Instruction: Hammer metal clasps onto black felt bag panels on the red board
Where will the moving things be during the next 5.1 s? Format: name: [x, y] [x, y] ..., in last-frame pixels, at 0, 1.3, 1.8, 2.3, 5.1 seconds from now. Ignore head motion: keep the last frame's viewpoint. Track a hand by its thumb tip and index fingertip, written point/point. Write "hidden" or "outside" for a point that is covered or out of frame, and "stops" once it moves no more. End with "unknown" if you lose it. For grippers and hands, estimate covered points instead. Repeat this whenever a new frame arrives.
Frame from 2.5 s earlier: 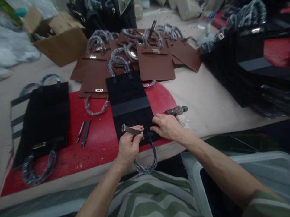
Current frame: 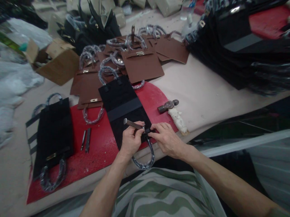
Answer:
hammer with white-wrapped handle: [174, 115] [173, 110] [190, 88] hidden [191, 110]
pronged metal punch: [134, 125] [145, 124] [148, 122] [149, 123] [96, 137]
left hand: [141, 129]/[144, 126] [147, 131]/[150, 128] [148, 131]/[150, 130] [148, 131]/[150, 132] unknown
right hand: [156, 138]/[148, 136] [174, 121]/[177, 116] [185, 125]/[186, 124] unknown

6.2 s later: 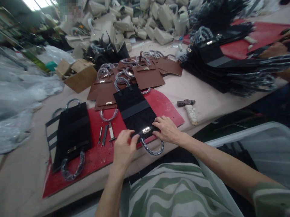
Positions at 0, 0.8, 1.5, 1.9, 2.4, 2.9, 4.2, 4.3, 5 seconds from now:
dark flat metal punch: [105, 135] [105, 135] [105, 135] [105, 135] [105, 135] [107, 131] [136, 129] [136, 129] [139, 130]
right hand: [154, 132]/[153, 125] [157, 128]/[155, 129] [154, 132]/[153, 128] [152, 126]/[154, 126] stops

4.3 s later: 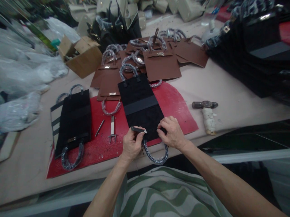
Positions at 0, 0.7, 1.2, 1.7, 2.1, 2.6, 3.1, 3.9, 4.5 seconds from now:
hammer with white-wrapped handle: [208, 115] [208, 115] [206, 111] [208, 116] [156, 128] [166, 127] [204, 113] stops
dark flat metal punch: [138, 130] [142, 132] [144, 129] [147, 127] [147, 128] [148, 126] [146, 128] [136, 132] [142, 131]
left hand: [142, 132]/[143, 130] [146, 133]/[148, 131] [146, 133]/[149, 130] [147, 133]/[149, 130] [147, 133]/[150, 129] [147, 133]/[149, 132] [149, 133]/[150, 129] [142, 133]/[143, 130] [148, 131]/[148, 128]
right hand: [158, 129]/[159, 129] [159, 130]/[160, 130] [195, 114]/[198, 108] [202, 117]/[206, 115] [166, 142]/[153, 121] [173, 143]/[163, 126] [198, 116]/[198, 114] [158, 133]/[156, 127] [158, 133]/[156, 127]

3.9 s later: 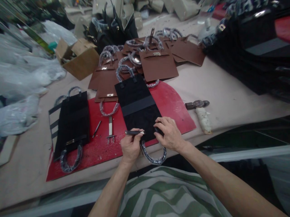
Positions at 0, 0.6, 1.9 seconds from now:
dark flat metal punch: [134, 133] [139, 131] [146, 130]
left hand: [140, 133]/[141, 130] [145, 132]/[146, 129] [149, 132]/[150, 129]
right hand: [156, 133]/[154, 127] [156, 133]/[154, 127] [197, 119]/[204, 116]

